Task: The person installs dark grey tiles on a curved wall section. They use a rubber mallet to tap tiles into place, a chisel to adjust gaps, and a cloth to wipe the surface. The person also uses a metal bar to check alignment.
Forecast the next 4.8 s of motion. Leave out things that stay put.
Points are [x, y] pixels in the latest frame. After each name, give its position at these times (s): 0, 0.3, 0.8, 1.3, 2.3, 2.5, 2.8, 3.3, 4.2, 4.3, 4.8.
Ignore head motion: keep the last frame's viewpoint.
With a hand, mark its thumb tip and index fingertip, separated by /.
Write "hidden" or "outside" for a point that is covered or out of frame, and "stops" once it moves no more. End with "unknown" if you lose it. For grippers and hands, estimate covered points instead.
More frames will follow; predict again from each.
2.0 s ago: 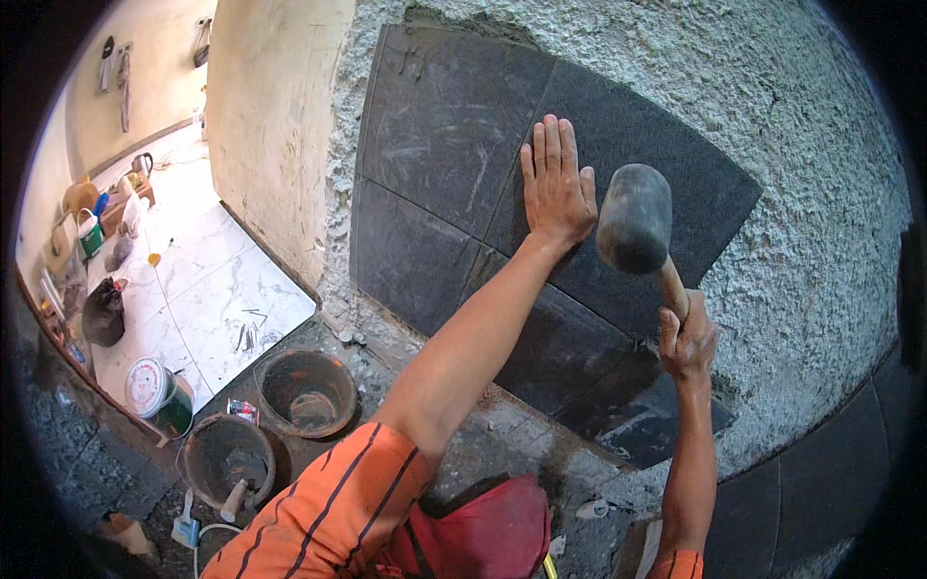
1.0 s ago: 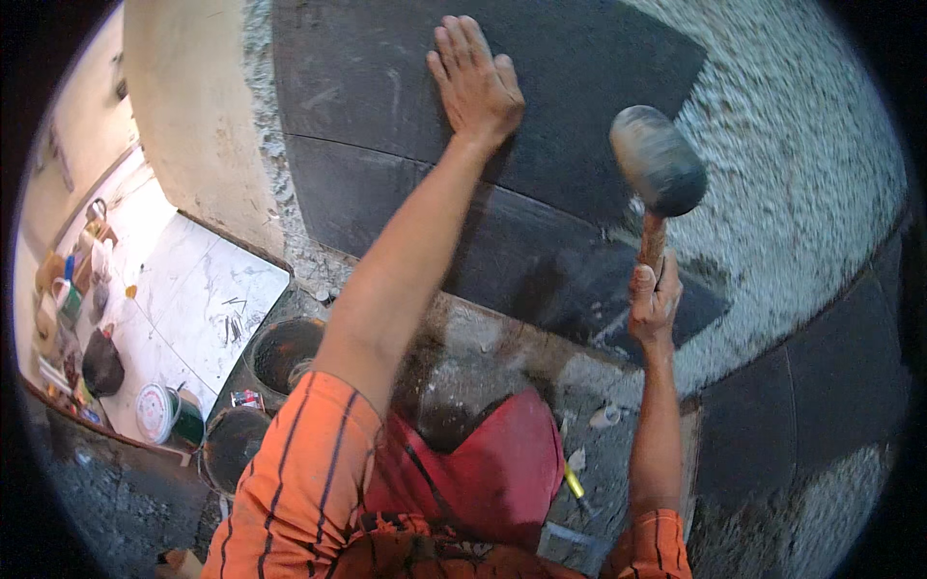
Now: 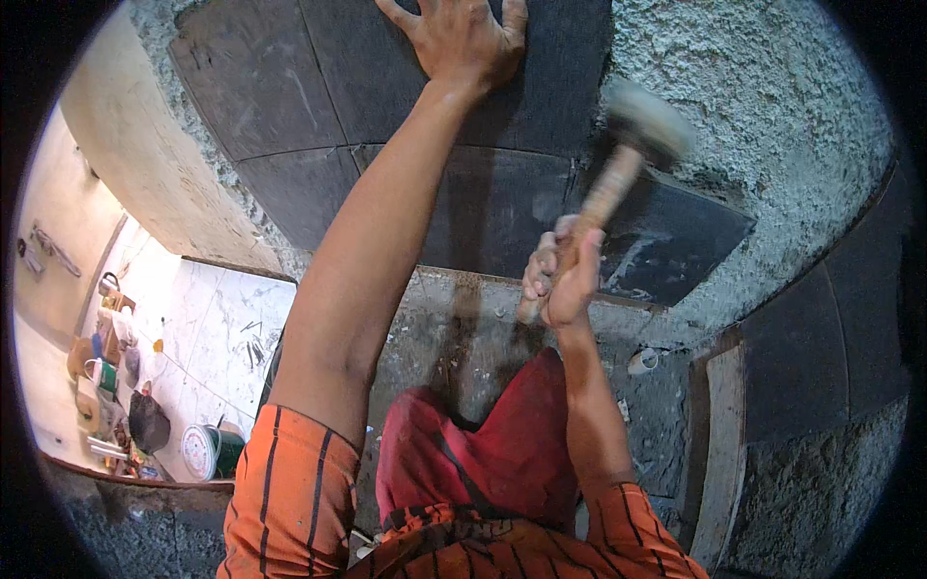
rubber mallet with wooden handle: [623, 168] [629, 177] [669, 87] [597, 59] [566, 94] [558, 96] [544, 94] [569, 130] [516, 150] [507, 158] [514, 291]
right hand: [606, 230]/[558, 234] [613, 235]/[569, 240] [643, 168]/[595, 169] [603, 127]/[615, 105] [590, 153]/[605, 139] [580, 157]/[593, 141] [576, 163]/[592, 150] [583, 173]/[597, 158] [546, 218]/[563, 210] [538, 223]/[555, 214] [541, 350]/[551, 339]

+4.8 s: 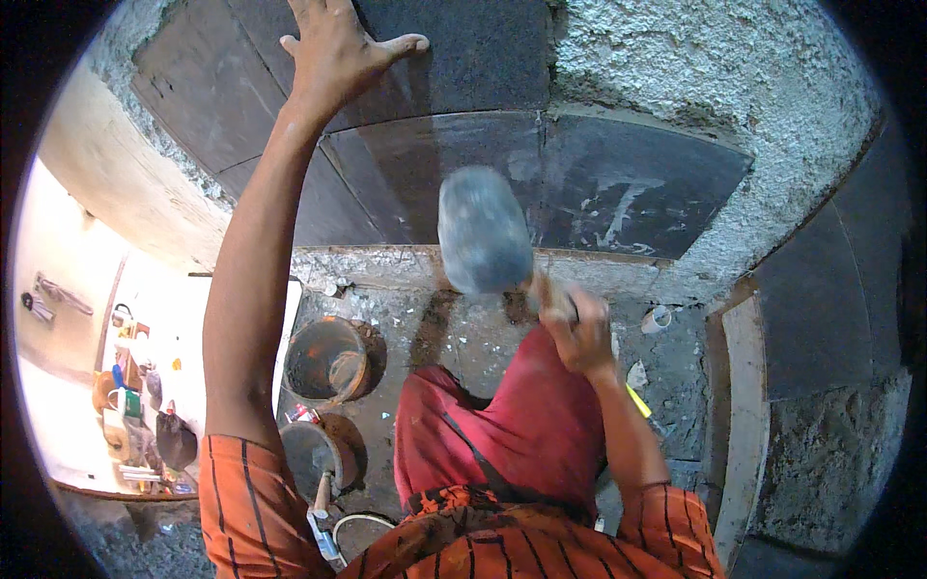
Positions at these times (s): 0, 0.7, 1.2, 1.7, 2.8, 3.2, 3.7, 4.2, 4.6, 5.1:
rubber mallet with wooden handle: [507, 258] [718, 211] [692, 149] [744, 25] [721, 281] [516, 504] [508, 496] stops
pointed steel trowel with pale handle: hidden hidden hidden hidden hidden hidden hidden [629, 462] [670, 203] [669, 114]
left hand: [411, 39]/outside outside outside outside outside [446, 276]/[439, 227] [477, 447]/[477, 433] [482, 434]/[485, 421] [486, 433]/[489, 419] [489, 431]/[491, 413]
right hand: [538, 315]/[548, 303] [772, 197]/[751, 219] [754, 153]/[729, 159] [820, 64]/[792, 50] [732, 255]/[714, 270] [513, 518]/[514, 499] [619, 489]/[625, 485] [633, 427]/[650, 414] [718, 237]/[726, 212] [711, 96]/[730, 95]

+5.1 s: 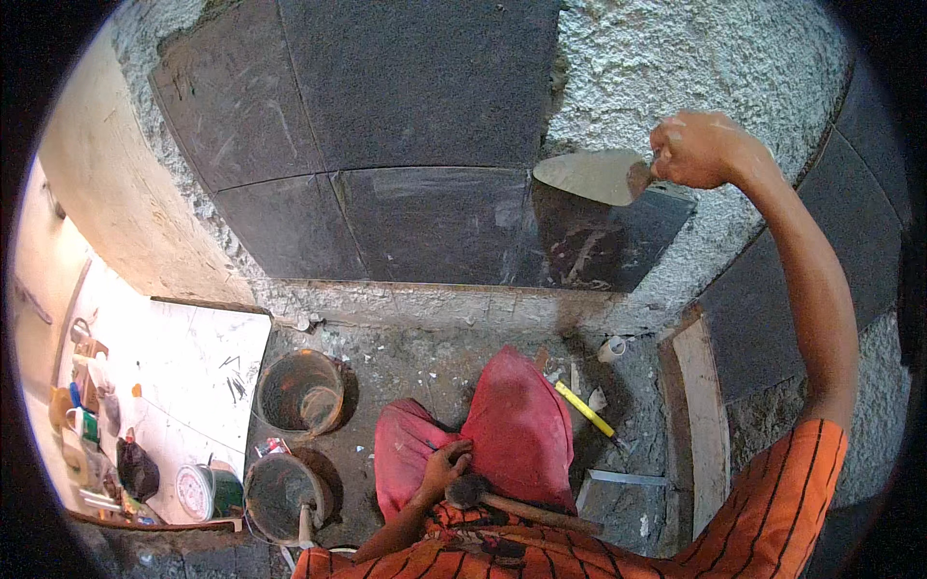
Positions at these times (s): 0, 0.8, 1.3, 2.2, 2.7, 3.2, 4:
pointed steel trowel with pale handle: [630, 175] [673, 92] [705, 86] [597, 120] [547, 274] [553, 323] [550, 269]
left hand: [467, 457]/[466, 441] [472, 454]/[470, 438] [468, 456]/[467, 441] [447, 460]/[447, 447] [447, 462]/[450, 450] [443, 466]/[447, 451] [451, 463]/[454, 449]
right hand: [663, 161]/[678, 158] [713, 79]/[726, 93] [742, 98]/[752, 116] [618, 115]/[598, 138] [563, 280]/[555, 295] [564, 348]/[561, 358] [569, 275]/[556, 289]

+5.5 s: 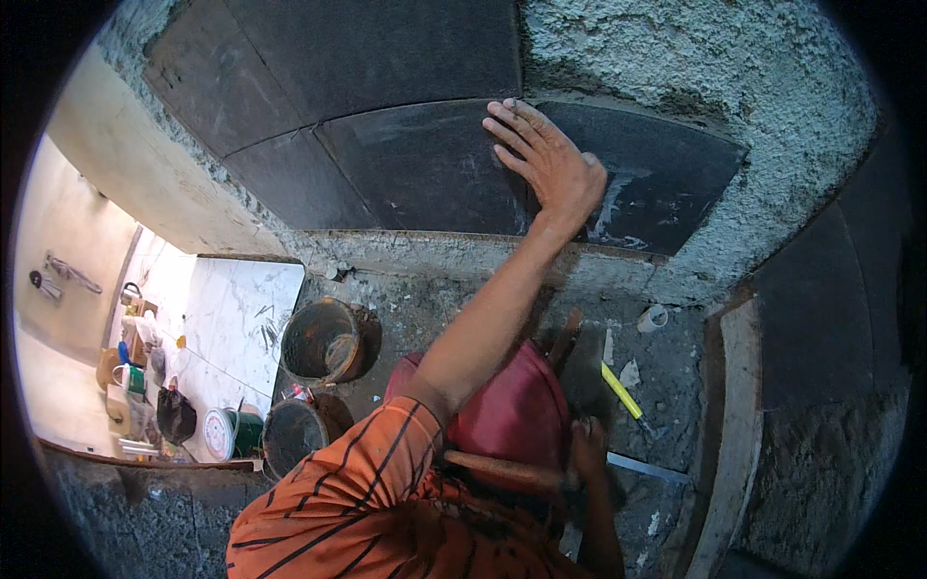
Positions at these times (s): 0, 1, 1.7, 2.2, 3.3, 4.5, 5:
rubber mallet with wooden handle: [485, 466] [485, 466] [474, 363] [474, 166] [616, 275] [498, 331] [468, 395]
left hand: [577, 152]/[511, 103] [457, 344]/[424, 309] [468, 353]/[475, 323] [427, 76]/[348, 16] [394, 65]/[316, 67] [415, 143]/[375, 111] [383, 148]/[355, 129]
right hand: [575, 422]/[585, 418] [577, 401]/[592, 385] [506, 384]/[519, 363] [482, 202]/[499, 187] [575, 306]/[586, 294] [520, 354]/[527, 342] [488, 412]/[499, 399]

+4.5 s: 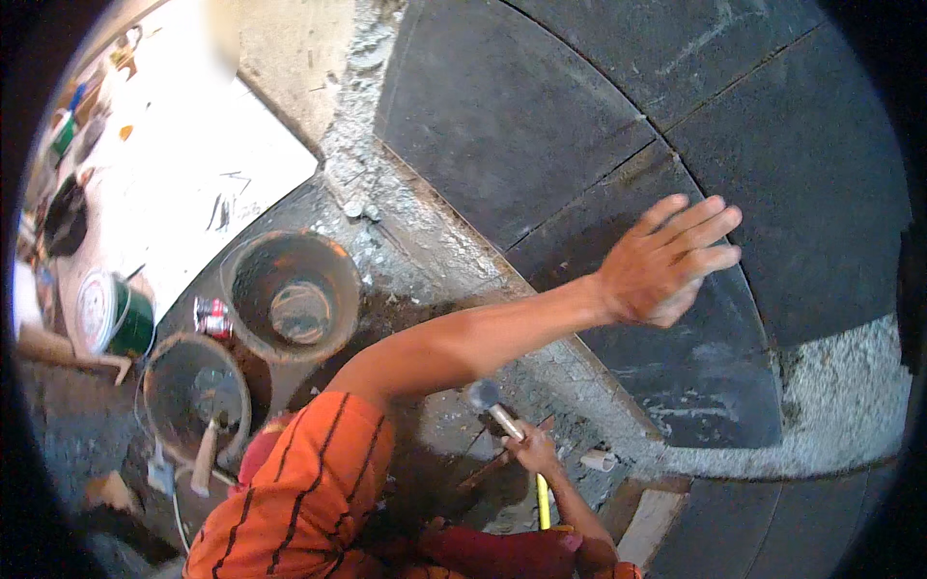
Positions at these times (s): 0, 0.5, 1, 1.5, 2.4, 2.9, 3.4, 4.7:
rubber mallet with wooden handle: [497, 411] [419, 445] [397, 445] [393, 445] [400, 450] [400, 450] [400, 450] hidden
pointed steel trowel with pale handle: hidden hidden hidden hidden [529, 496] [792, 173] [802, 118] hidden
left hand: [688, 277]/[722, 232] [646, 228]/[665, 190] [629, 220]/[654, 186] [656, 250]/[665, 234] [689, 348]/[701, 345] [710, 212]/[713, 183] [769, 253]/[743, 179] unknown
right hand: [502, 443]/[510, 431] [434, 474]/[446, 463] [421, 472]/[433, 459] [408, 477]/[412, 461] [526, 516]/[532, 513] [812, 230]/[764, 215] [823, 151]/[775, 142] [413, 459]/[424, 450]

